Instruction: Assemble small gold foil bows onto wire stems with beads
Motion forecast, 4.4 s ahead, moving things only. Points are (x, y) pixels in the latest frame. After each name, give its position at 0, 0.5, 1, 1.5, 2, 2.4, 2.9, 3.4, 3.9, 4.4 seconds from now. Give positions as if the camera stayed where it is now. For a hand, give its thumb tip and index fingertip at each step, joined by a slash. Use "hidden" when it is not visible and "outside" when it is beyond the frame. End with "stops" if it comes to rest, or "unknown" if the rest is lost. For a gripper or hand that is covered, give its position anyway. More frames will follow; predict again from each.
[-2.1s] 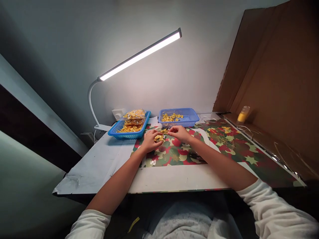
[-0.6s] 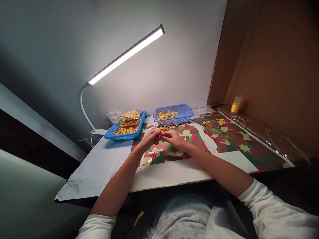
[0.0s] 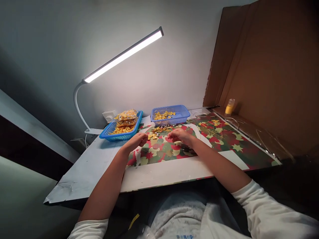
thin gold wire: (159, 137) (166, 137) (164, 136) (165, 140) stops
left hand: (149, 137)/(141, 140) (154, 133)/(155, 130) (160, 130)/(161, 133) (167, 142)/(166, 143) (168, 140)/(167, 144) (167, 140)/(167, 145) (165, 139)/(165, 144) (165, 138)/(163, 142) (163, 140)/(162, 144) (163, 140)/(161, 146)
right hand: (168, 135)/(169, 138) (167, 136)/(169, 141) (167, 137)/(168, 142) (168, 139)/(170, 144) (168, 139)/(170, 143) (166, 136)/(166, 139) (163, 140)/(167, 142) stops

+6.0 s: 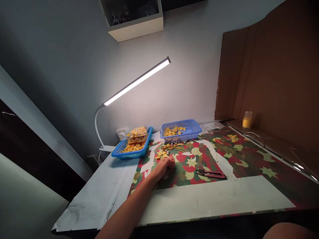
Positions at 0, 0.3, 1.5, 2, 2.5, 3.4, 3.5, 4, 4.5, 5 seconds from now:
left hand: (172, 161)/(170, 166) (172, 159)/(171, 166) (174, 158)/(173, 161) (174, 158)/(171, 162) (175, 159)/(171, 163) (173, 155)/(173, 156) stops

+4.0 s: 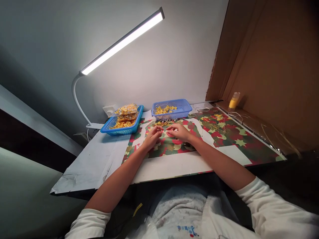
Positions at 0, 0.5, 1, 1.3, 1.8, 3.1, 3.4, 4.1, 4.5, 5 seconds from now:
left hand: (163, 133)/(163, 131) (165, 133)/(163, 131) (161, 133)/(161, 131) (163, 135)/(163, 133) (167, 136)/(165, 136) (165, 133)/(160, 138) (163, 131)/(158, 138) (162, 131)/(158, 138) (166, 133)/(167, 126) (170, 134)/(172, 133)
right hand: (167, 132)/(166, 132) (164, 135)/(164, 137) (167, 136)/(166, 138) (167, 135)/(167, 137) (167, 134)/(167, 137) (168, 135)/(169, 138) (169, 135)/(169, 138) (169, 135)/(169, 138) (169, 135)/(170, 137) (170, 134)/(172, 137)

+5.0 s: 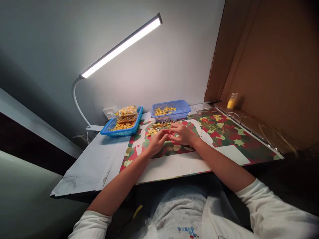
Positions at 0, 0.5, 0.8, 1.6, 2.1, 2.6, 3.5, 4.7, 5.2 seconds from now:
left hand: (169, 135)/(172, 134) (164, 130)/(162, 137) (165, 131)/(163, 138) (166, 132)/(164, 138) (167, 133)/(165, 140) (167, 133)/(164, 139) (166, 132)/(163, 139) (166, 133)/(162, 139) (162, 131)/(159, 137)

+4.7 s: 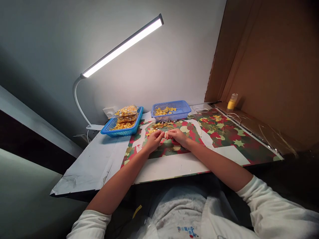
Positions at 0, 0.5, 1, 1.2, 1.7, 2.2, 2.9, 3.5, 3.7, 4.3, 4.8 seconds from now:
red thread snips: (188, 148) (188, 148) (188, 148) (188, 148) (188, 148) (180, 127) (168, 134) (168, 134) (173, 133) (194, 132) (194, 132)
thin gold wire: (165, 134) (164, 133) (163, 134) (165, 134) (157, 130) (159, 130) (161, 130) (162, 130) (162, 131) (171, 125) (189, 138)
left hand: (166, 133)/(162, 139) (163, 131)/(159, 137) (164, 131)/(162, 138) (164, 131)/(161, 138) (159, 127)/(157, 133) (160, 128)/(159, 133) (162, 128)/(161, 133) (163, 129)/(162, 134) (163, 129)/(162, 134) (173, 115)/(169, 122) (196, 154)/(189, 157)
right hand: (168, 135)/(169, 140) (171, 134)/(172, 138) (165, 136)/(164, 138) (167, 135)/(167, 138) (190, 147)/(191, 140) (174, 128)/(180, 130) (167, 131)/(169, 137) (168, 131)/(170, 137) (171, 129)/(171, 133) (167, 131)/(163, 143) (179, 121)/(184, 125)

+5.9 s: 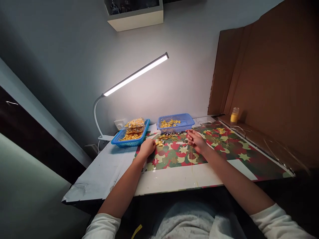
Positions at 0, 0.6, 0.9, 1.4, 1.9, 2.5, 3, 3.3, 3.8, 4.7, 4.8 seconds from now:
thin gold wire: (192, 153) (191, 162) (191, 162) (191, 162) (192, 163) (192, 164) (192, 165) (191, 160) (180, 150) stops
gold foil bow: (157, 142) (175, 145) (175, 145) (171, 141) (175, 145) (177, 145) (176, 145) (174, 143) stops
left hand: (156, 146)/(155, 148) (175, 143)/(173, 143) (176, 145)/(170, 145) (172, 142)/(172, 140) (176, 147)/(175, 143) (177, 147)/(174, 147) (177, 149)/(177, 148) (174, 145)/(173, 142) (173, 147)/(173, 140) stops
right hand: (186, 131)/(188, 132) (175, 142)/(175, 144) (175, 142)/(175, 144) (178, 139)/(179, 141) (176, 142)/(177, 144) (176, 142)/(176, 144) (177, 140)/(177, 143) (181, 136)/(182, 140) (177, 146)/(176, 150) stops

